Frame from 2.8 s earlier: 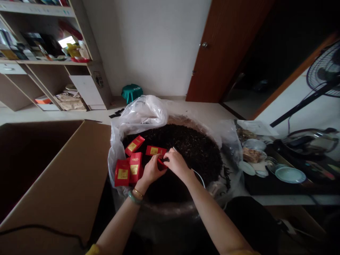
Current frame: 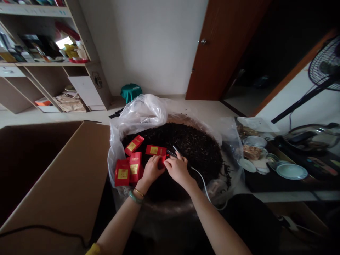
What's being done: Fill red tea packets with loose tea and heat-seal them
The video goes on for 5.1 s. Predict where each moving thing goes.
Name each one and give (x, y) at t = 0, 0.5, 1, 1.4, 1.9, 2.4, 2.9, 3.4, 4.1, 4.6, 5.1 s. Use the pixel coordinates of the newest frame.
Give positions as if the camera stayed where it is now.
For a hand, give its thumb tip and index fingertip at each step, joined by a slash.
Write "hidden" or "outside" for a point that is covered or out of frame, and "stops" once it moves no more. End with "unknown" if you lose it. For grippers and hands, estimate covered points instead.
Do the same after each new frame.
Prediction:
red tea packet: (162, 162) (163, 162) (163, 162) (162, 161) (163, 163) (163, 163) (164, 165) (162, 167) (162, 168) (167, 170) (167, 171)
left hand: (163, 166)/(163, 157) (163, 166)/(163, 158) (163, 167)/(162, 157) (163, 166)/(162, 156) (164, 167)/(163, 156) (165, 167)/(163, 156) (167, 170)/(165, 159) (168, 167)/(164, 163) (169, 167)/(167, 160) (171, 181)/(170, 163) (171, 183)/(170, 162)
right hand: (165, 161)/(163, 164) (174, 190)/(169, 174) (176, 163)/(172, 157) (176, 156)/(172, 151) (168, 160)/(168, 153) (172, 161)/(170, 158) (165, 166)/(162, 165) (165, 166)/(164, 166) (168, 160)/(167, 159) (173, 168)/(167, 166) (171, 171)/(165, 172)

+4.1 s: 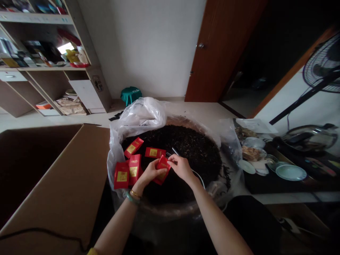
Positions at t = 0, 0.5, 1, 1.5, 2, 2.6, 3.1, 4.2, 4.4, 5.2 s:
red tea packet: (162, 170) (166, 173) (165, 173) (159, 165) (160, 169) (161, 177) (160, 174) (159, 179) stops
black handheld heat sealer with white cord: (176, 154) (176, 154) (176, 154) (176, 154) (176, 154) (176, 154) (176, 158) (169, 165) stops
left hand: (168, 169)/(166, 162) (170, 183)/(169, 165) (171, 185)/(170, 164) (168, 171)/(164, 162) (169, 171)/(165, 165) (165, 166)/(164, 165) (166, 168)/(166, 165) (168, 171)/(167, 169) (165, 167)/(166, 162) (169, 172)/(167, 167)
right hand: (168, 162)/(167, 162) (173, 170)/(166, 169) (171, 174)/(164, 174) (175, 167)/(172, 161) (165, 168)/(166, 172) (166, 163)/(166, 165) (177, 162)/(178, 152) (173, 170)/(168, 164) (172, 170)/(168, 164) (168, 169)/(166, 163)

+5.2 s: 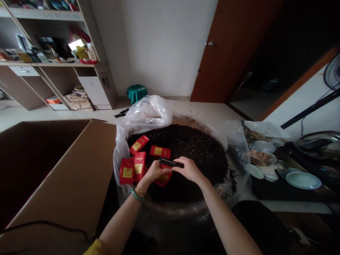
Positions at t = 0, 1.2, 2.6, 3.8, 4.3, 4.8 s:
red tea packet: (164, 176) (165, 175) (25, 175) hidden hidden hidden
red tea packet: (139, 145) (139, 145) (139, 145) (141, 146) (134, 140) (136, 166)
black handheld heat sealer with white cord: (173, 164) (188, 164) stops
left hand: (173, 171)/(171, 166) (167, 159)/(167, 165) (157, 154)/(158, 153) (145, 150)/(137, 145) (140, 142)/(133, 139) (136, 174)/(129, 166)
right hand: (173, 168)/(171, 162) (175, 161)/(174, 156) (154, 144)/(149, 145) (172, 163)/(168, 164) (162, 159)/(163, 146) (158, 156)/(159, 154)

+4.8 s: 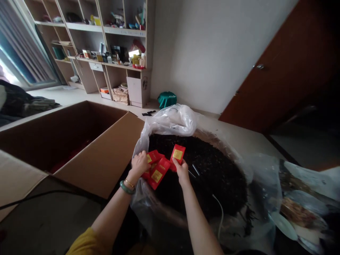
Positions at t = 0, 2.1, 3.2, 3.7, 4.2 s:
red tea packet: (177, 156) (162, 174) (156, 160) (155, 159) (152, 157)
red tea packet: (158, 174) (160, 182) hidden hidden hidden
left hand: (149, 165)/(146, 157) (156, 168)/(152, 155) (158, 167)/(154, 159) (151, 165)/(153, 161) (150, 163)/(151, 157)
right hand: (173, 158)/(174, 157) (169, 173)/(173, 169) (158, 176)/(161, 166) (157, 167)/(162, 155) (155, 160)/(152, 157)

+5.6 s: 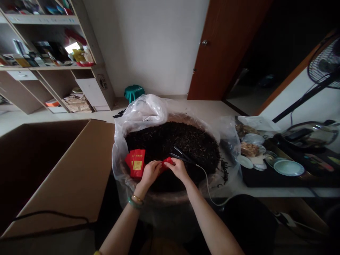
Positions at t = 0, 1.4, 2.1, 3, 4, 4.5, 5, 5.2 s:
red tea packet: (166, 164) (164, 165) (161, 163) (161, 160) (162, 163) (162, 162) (160, 162) (159, 162)
left hand: (160, 163)/(163, 162) (161, 171)/(165, 158) (160, 167)/(160, 158) (158, 166)/(157, 158) (160, 168)/(160, 157) stops
right hand: (164, 162)/(165, 164) (167, 159)/(159, 165) (164, 155)/(156, 165) (166, 159)/(164, 154) (161, 161)/(161, 161) (161, 159)/(159, 161) (158, 159)/(154, 162) (160, 156)/(154, 162)

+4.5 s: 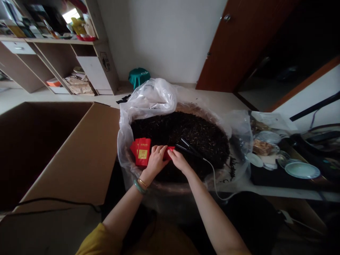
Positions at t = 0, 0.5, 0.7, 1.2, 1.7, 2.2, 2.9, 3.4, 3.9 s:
red tea packet: (168, 152) (166, 153) (166, 152) (164, 150) (163, 150) (163, 150) (161, 150) stops
left hand: (166, 158)/(169, 146) (167, 156)/(168, 147) (165, 156)/(167, 147) (164, 154)/(163, 145) (163, 153)/(162, 144) (163, 153)/(163, 144) (163, 154)/(162, 144) stops

